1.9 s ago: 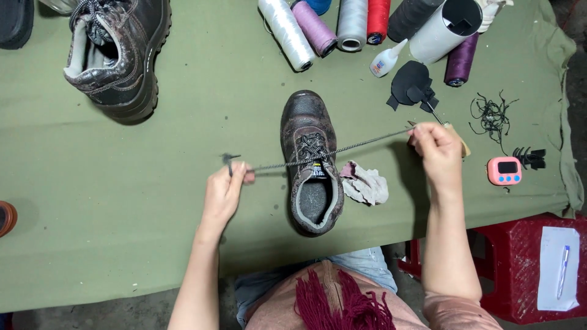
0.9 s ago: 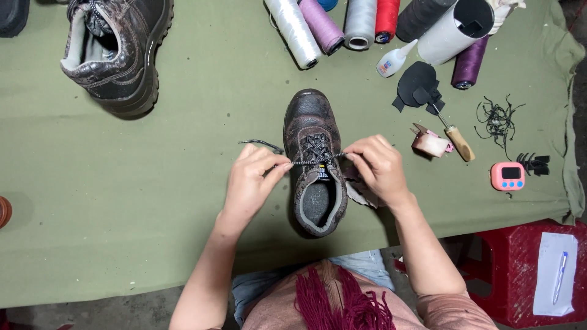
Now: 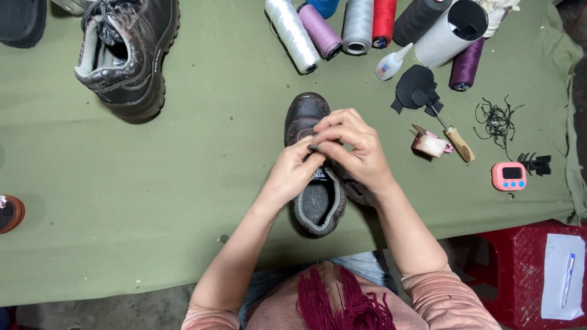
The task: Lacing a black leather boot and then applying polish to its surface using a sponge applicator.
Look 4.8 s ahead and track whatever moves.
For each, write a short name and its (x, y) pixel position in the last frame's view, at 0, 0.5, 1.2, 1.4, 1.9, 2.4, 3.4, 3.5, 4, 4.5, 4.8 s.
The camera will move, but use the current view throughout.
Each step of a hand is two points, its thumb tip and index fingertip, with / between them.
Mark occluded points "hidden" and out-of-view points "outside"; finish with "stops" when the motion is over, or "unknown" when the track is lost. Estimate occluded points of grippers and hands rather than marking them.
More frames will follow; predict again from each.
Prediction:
white polish-stained sponge: (428, 144) (428, 144) (428, 144) (428, 144) (428, 144) (428, 144) (428, 144) (422, 143) (436, 145) (429, 147) (379, 197)
round shoe polish tin: (7, 214) (7, 214) (7, 214) (7, 214) (7, 214) (7, 214) (7, 214) (7, 214) (7, 214) (16, 206) (193, 118)
crumpled gray-white rag: (359, 192) (359, 192) (359, 192) (359, 192) (359, 192) (359, 192) (359, 192) (359, 192) (359, 192) (359, 192) (371, 176)
left hand: (326, 150)/(333, 150) (316, 145)/(325, 140) (321, 148)/(333, 136) (319, 149)/(319, 136) (319, 180)/(313, 177) (315, 197)/(308, 197) (309, 200)/(289, 162) (304, 198)/(289, 163) (44, 192)/outside (28, 196)/(13, 214) (197, 139)/(150, 114)
right hand: (319, 145)/(315, 137) (330, 149)/(327, 144) (331, 125)/(310, 118) (326, 131)/(316, 139) (338, 117)/(332, 128) (338, 112)/(336, 125) (415, 158)/(433, 128) (423, 157)/(429, 134) (454, 141)/(444, 137) (437, 150)/(429, 142) (378, 204)/(373, 191)

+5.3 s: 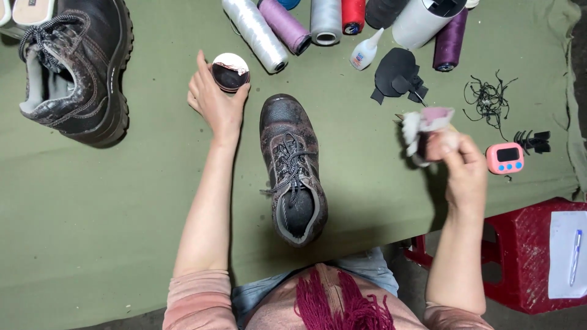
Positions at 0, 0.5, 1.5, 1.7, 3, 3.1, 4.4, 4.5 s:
black leather boot: (292, 168) (292, 168) (280, 182) (277, 185) (289, 185) (290, 184) (287, 193) (288, 188)
white polish-stained sponge: (437, 144) (471, 141) (249, 74) (214, 81) (329, 160) (336, 157) (304, 186) (270, 232)
crumpled gray-white rag: (422, 131) (448, 133) stops
left hand: (248, 86)/(201, 55) (258, 134)/(206, 109) (264, 214)/(251, 173) (262, 213)/(251, 172) (293, 236)/(299, 196) (294, 237)/(299, 196) (295, 243)/(294, 230) (295, 243)/(294, 232)
right hand: (440, 147)/(440, 143) (464, 140)/(478, 136) (257, 83)/(255, 56) (236, 86)/(218, 73) (336, 154)/(343, 136) (333, 156)/(345, 137) (305, 190)/(310, 165) (289, 209)/(289, 189)

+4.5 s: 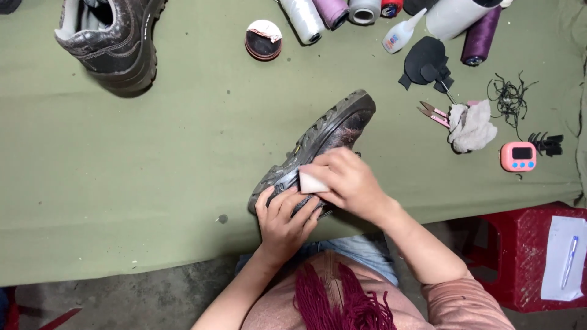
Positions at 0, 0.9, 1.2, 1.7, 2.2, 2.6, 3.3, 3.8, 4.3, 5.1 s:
black leather boot: (316, 156) (321, 160) (313, 155) (287, 158) (282, 156) (286, 157) (290, 158) stops
white polish-stained sponge: (313, 181) (361, 145) (377, 99) (359, 154) (261, 39) (338, 96) (318, 134) (301, 91) (262, 37) (285, 118)
left hand: (318, 209)/(319, 198) (308, 211)/(298, 175) (284, 205)/(303, 174) (250, 147)/(242, 127) (247, 168)/(208, 150) (251, 152)/(208, 125) (256, 134)/(239, 105) (256, 130)/(247, 110) (254, 132)/(248, 109) (257, 126)/(241, 104)
right hand: (319, 174)/(321, 153) (355, 150)/(364, 130) (375, 102)/(371, 82) (357, 155)/(355, 141) (269, 47)/(258, 27) (337, 100)/(336, 81) (313, 144)/(317, 122) (293, 104)/(299, 80) (266, 46)/(260, 23) (283, 118)/(285, 90)

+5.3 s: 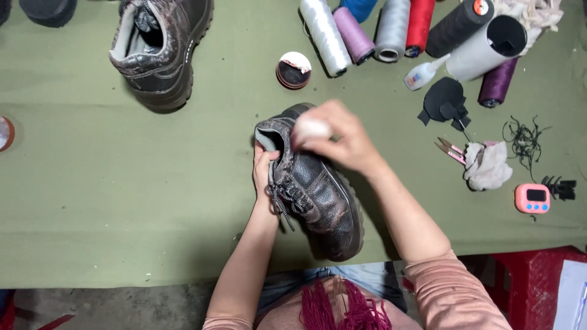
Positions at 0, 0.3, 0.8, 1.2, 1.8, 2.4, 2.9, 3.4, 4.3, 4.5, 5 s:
black leather boot: (310, 182) (309, 184) (308, 179) (308, 176) (342, 168) (344, 169) (337, 193) (340, 195) (359, 189) (356, 197) (352, 200)
white polish-stained sponge: (310, 131) (306, 122) (338, 169) (351, 210) (397, 176) (418, 183) (423, 181) (407, 205) (356, 227) (399, 194) (375, 193)
left hand: (283, 146)/(265, 123) (281, 146)/(263, 124) (281, 145)/(262, 124) (283, 147)/(268, 122) (307, 159)/(320, 153) (308, 170)/(316, 154) (326, 224)/(316, 204) (306, 231)/(298, 215) (339, 246)/(325, 241) (341, 248)/(329, 224) (336, 252)/(326, 217)
right hand: (301, 134)/(303, 110) (301, 129)/(306, 101) (330, 178)/(331, 156) (344, 209)/(345, 187) (399, 183)/(402, 165) (406, 189)/(420, 172) (408, 186)/(428, 173) (397, 201)/(406, 187) (354, 234)/(356, 210) (383, 208)/(393, 186) (376, 198)/(384, 175)

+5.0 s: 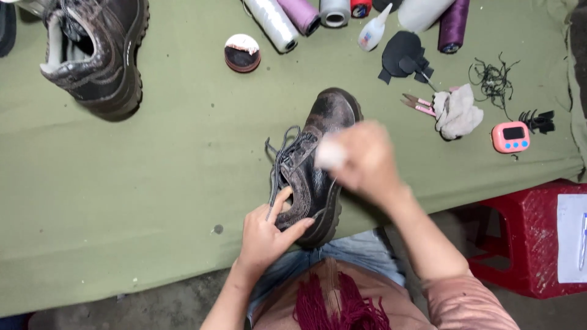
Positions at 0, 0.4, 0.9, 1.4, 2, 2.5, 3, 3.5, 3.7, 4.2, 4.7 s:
black leather boot: (315, 167) (316, 162) (294, 179) (235, 156) (237, 141) (241, 146) (241, 143) (241, 140) (238, 135) (250, 141) (238, 150)
white polish-stained sponge: (330, 154) (353, 143) (360, 88) (238, 45) (267, 137) (260, 142) (277, 143) (308, 173) (305, 164) (311, 207) (325, 171)
left hand: (307, 221)/(292, 189) (311, 220)/(300, 201) (278, 215)/(269, 190) (272, 200)/(272, 199) (287, 187)/(278, 171) (286, 187)/(286, 175) (288, 186)/(287, 175) (274, 177)/(285, 191) (262, 162)/(279, 187) (267, 159)/(286, 171) (270, 166)/(271, 164)
right hand: (331, 159)/(336, 134) (332, 159)/(339, 139) (345, 99)/(353, 76) (241, 52)/(235, 30) (267, 142)/(261, 121) (261, 146)/(254, 134) (278, 149)/(263, 142) (309, 173)/(294, 165) (307, 177)/(303, 157) (315, 213)/(305, 186) (317, 185)/(320, 164)

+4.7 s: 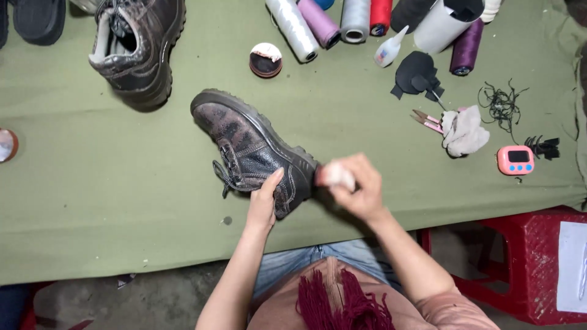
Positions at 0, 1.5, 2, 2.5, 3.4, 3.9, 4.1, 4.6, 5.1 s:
black leather boot: (256, 150) (297, 160) (298, 159) (310, 143) (287, 154) (290, 158) (290, 162) (295, 163) (308, 164)
white polish-stained sponge: (335, 176) (387, 131) (335, 131) (367, 132) (274, 54) (281, 107) (271, 113) (276, 109) (304, 138)
left hand: (284, 167)/(285, 167) (266, 175)/(283, 159) (304, 168)/(278, 118) (300, 163)/(276, 107) (269, 161)/(237, 151) (273, 159)/(245, 147) (273, 155)/(253, 141) (287, 160)/(277, 143) (306, 170)/(298, 156)
right hand: (327, 188)/(331, 169) (377, 143)/(393, 113) (338, 126)/(334, 118) (355, 148)/(370, 121) (275, 64)/(274, 42) (272, 123)/(272, 103) (269, 123)/(265, 104) (271, 117)/(273, 95) (299, 146)/(304, 111)

